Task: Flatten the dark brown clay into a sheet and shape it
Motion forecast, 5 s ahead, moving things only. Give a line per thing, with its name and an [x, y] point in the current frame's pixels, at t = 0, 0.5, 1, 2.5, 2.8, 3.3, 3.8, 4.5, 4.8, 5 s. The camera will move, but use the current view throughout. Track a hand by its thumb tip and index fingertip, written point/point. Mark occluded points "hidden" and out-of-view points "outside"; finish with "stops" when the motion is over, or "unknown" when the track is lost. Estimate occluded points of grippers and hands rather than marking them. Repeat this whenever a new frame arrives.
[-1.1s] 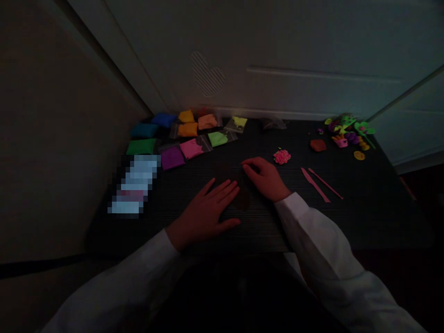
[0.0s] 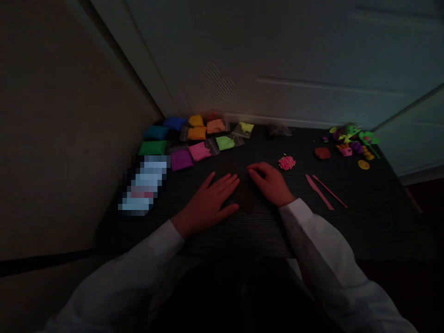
dark brown clay sheet: [242, 195] [242, 195] [242, 195] [242, 195] [242, 195] [242, 195] [244, 185] stops
left hand: [238, 207]/[242, 182] [238, 204]/[240, 178] [234, 196]/[234, 171] [234, 197]/[237, 171] [233, 193]/[235, 168] [229, 178]/[226, 159] [244, 168]/[242, 161] [251, 167]/[250, 169] [250, 163]/[249, 167] [251, 165]/[250, 164]
right hand: [251, 171]/[246, 169] [251, 171]/[246, 169] [250, 171]/[246, 169] [252, 170]/[248, 164] [252, 170]/[248, 165] [251, 170]/[247, 166] [250, 168]/[247, 163] [253, 163]/[252, 169] stops

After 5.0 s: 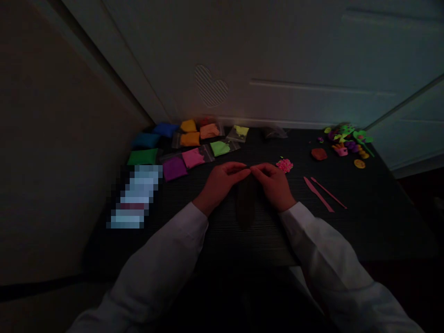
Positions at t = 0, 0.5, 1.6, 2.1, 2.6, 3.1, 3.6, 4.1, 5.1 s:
dark brown clay sheet: [246, 198] [246, 194] [246, 187] [246, 181] [245, 174] [245, 172] [243, 167] stops
left hand: [250, 171]/[248, 170] [249, 171]/[247, 175] [245, 170]/[244, 168] [242, 167]/[241, 162] [240, 166]/[240, 158] [242, 167]/[242, 161] [245, 172]/[246, 165] [247, 173]/[248, 167] [244, 171]/[244, 163]

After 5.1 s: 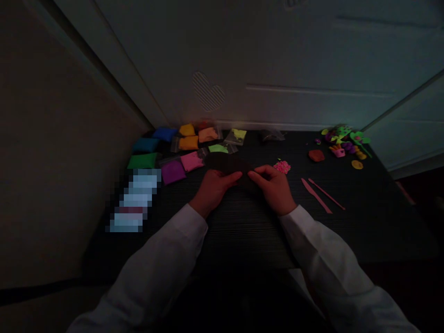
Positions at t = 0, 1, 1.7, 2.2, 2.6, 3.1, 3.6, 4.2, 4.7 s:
left hand: [242, 174]/[241, 166] [241, 173]/[243, 166] [242, 175]/[242, 168] [244, 176]/[243, 166] [244, 177]/[244, 169] [246, 179]/[246, 173] [248, 181]/[248, 177] [245, 179]/[246, 174] [243, 177]/[244, 171]
right hand: [249, 174]/[251, 175] [255, 170]/[252, 171] [251, 173]/[251, 176] [250, 173]/[251, 175] [263, 163]/[251, 170] [256, 168]/[249, 175] [253, 170]/[251, 176] [261, 164]/[251, 168] [259, 166]/[253, 170]

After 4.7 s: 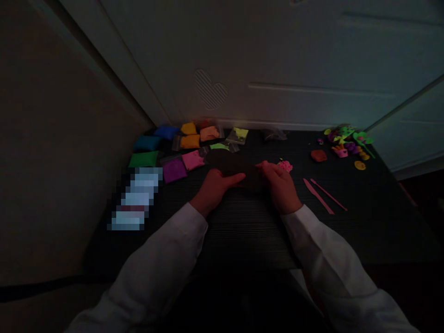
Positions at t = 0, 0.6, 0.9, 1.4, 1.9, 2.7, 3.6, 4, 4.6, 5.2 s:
dark brown clay sheet: [238, 168] [240, 171] [240, 171] [239, 170] [238, 169] [239, 170] [238, 169] [237, 167] [238, 165] [252, 176]
left hand: [245, 176]/[246, 170] [246, 177]/[248, 170] [246, 178]/[247, 171] [246, 176]/[246, 171] [246, 177]/[246, 172] [247, 179]/[247, 174] [245, 177]/[245, 168] [244, 174]/[243, 167] [232, 162]/[234, 159] [241, 176]/[246, 179]
right hand: [261, 165]/[255, 169] [260, 165]/[254, 173] [258, 167]/[254, 176] [259, 168]/[259, 167] [254, 172]/[256, 169] [254, 173]/[254, 172] [255, 171]/[254, 173] [252, 173]/[252, 175] [250, 176]/[251, 178] [273, 161]/[271, 159]

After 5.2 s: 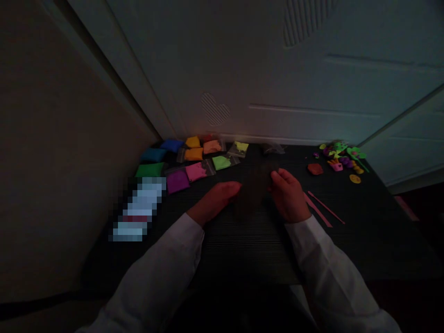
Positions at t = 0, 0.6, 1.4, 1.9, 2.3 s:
dark brown clay sheet: [253, 188] [246, 204] [240, 191] [240, 190] [244, 205]
left hand: [241, 188]/[246, 191] [253, 197]/[254, 193] [230, 190]/[230, 174] [229, 192]/[229, 174] [230, 207]/[233, 187]
right hand: [272, 174]/[270, 172] [255, 185]/[253, 188] [256, 184]/[259, 181] [254, 190]/[255, 184] [261, 205]/[260, 196]

